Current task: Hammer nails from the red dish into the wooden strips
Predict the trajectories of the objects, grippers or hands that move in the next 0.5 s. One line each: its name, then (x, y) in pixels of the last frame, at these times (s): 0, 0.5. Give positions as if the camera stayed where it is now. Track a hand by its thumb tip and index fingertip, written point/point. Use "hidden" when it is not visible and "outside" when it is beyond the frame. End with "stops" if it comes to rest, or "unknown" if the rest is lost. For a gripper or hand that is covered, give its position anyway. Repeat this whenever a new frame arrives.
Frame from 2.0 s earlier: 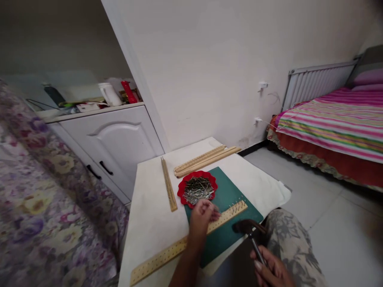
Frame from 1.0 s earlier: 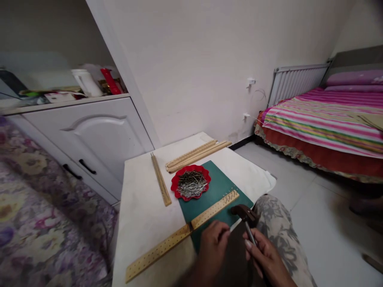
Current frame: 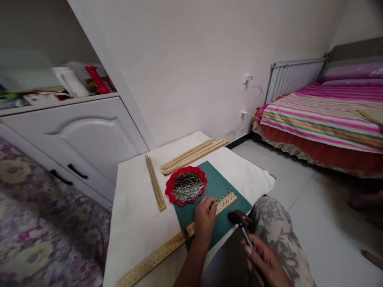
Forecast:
claw hammer: (246, 236) (232, 213)
right hand: (245, 244)/(244, 247) (232, 221)/(228, 225)

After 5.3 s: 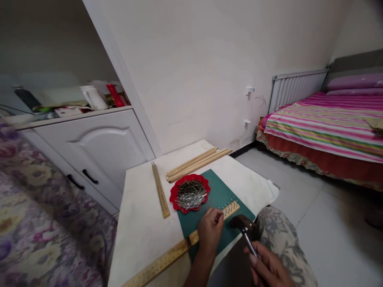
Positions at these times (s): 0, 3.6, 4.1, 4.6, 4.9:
claw hammer: (249, 242) hidden (245, 250) (253, 247) (254, 244)
steel nail: hidden hidden (200, 221) (240, 264) (241, 257)
left hand: (221, 216)/(224, 219) (187, 205)/(188, 207) (199, 214)/(201, 213) (238, 267)/(241, 268) (239, 259)/(238, 257)

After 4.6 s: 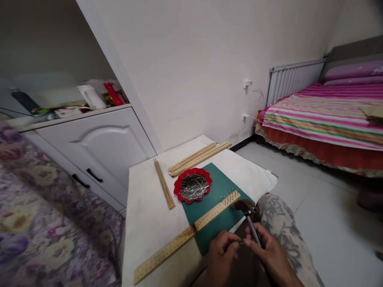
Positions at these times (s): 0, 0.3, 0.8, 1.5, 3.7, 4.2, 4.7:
claw hammer: (253, 227) (254, 225) (252, 226) (250, 221) hidden hidden (238, 236)
steel nail: (241, 242) (242, 237) (217, 207) (218, 203) hidden hidden hidden
left hand: (239, 245)/(242, 246) (241, 238)/(239, 237) (217, 207)/(219, 209) (218, 202)/(220, 204) (197, 193)/(199, 195) (197, 192)/(199, 195) (197, 193)/(195, 195)
right hand: (245, 239)/(246, 235) (245, 234)/(247, 231) (245, 234)/(247, 234) (249, 228)/(246, 231) unknown

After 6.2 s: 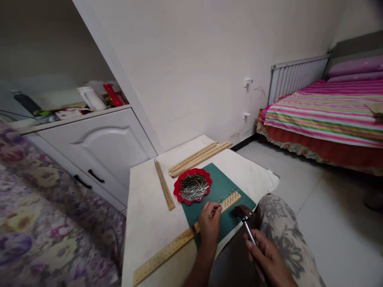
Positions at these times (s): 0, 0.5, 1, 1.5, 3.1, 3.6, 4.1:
claw hammer: (249, 230) (248, 229) (237, 217) (232, 217) hidden hidden (238, 236)
left hand: (220, 207)/(222, 210) (220, 206)/(223, 209) (220, 207)/(223, 210) (220, 208)/(222, 214) (196, 191)/(199, 190) (196, 190)/(198, 195) (202, 199)/(203, 199)
right hand: (246, 239)/(246, 241) (245, 238)/(245, 240) (239, 226)/(235, 229) (233, 226)/(234, 235) unknown

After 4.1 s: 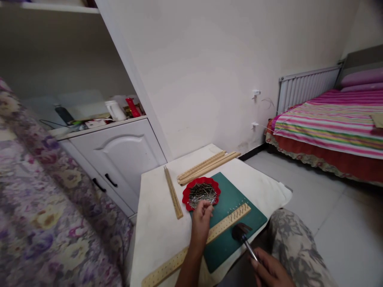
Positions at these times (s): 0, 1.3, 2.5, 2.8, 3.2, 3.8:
claw hammer: (250, 249) (260, 246) (251, 235) (237, 223) (234, 224) (242, 223)
steel nail: (209, 205) (247, 251) (226, 216) stops
left hand: (211, 207)/(213, 208) (245, 255)/(248, 260) (225, 215)/(227, 217) stops
right hand: (249, 256)/(254, 272) (257, 258)/(256, 260) (252, 245)/(250, 250) (237, 231)/(239, 238) (235, 232)/(238, 242) (243, 232)/(240, 235)

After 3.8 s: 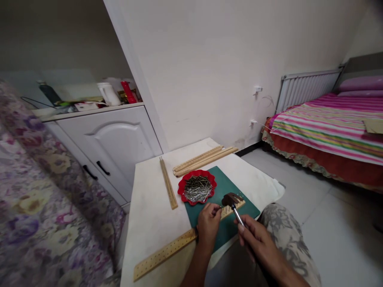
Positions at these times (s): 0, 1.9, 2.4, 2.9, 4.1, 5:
claw hammer: (238, 215) hidden hidden hidden (259, 233) (257, 234)
steel nail: hidden hidden hidden (208, 204) (243, 246) (223, 211)
left hand: (220, 210)/(221, 212) (205, 194)/(206, 198) (203, 193)/(205, 197) (211, 208)/(213, 211) (241, 247)/(242, 247) (222, 212)/(225, 215)

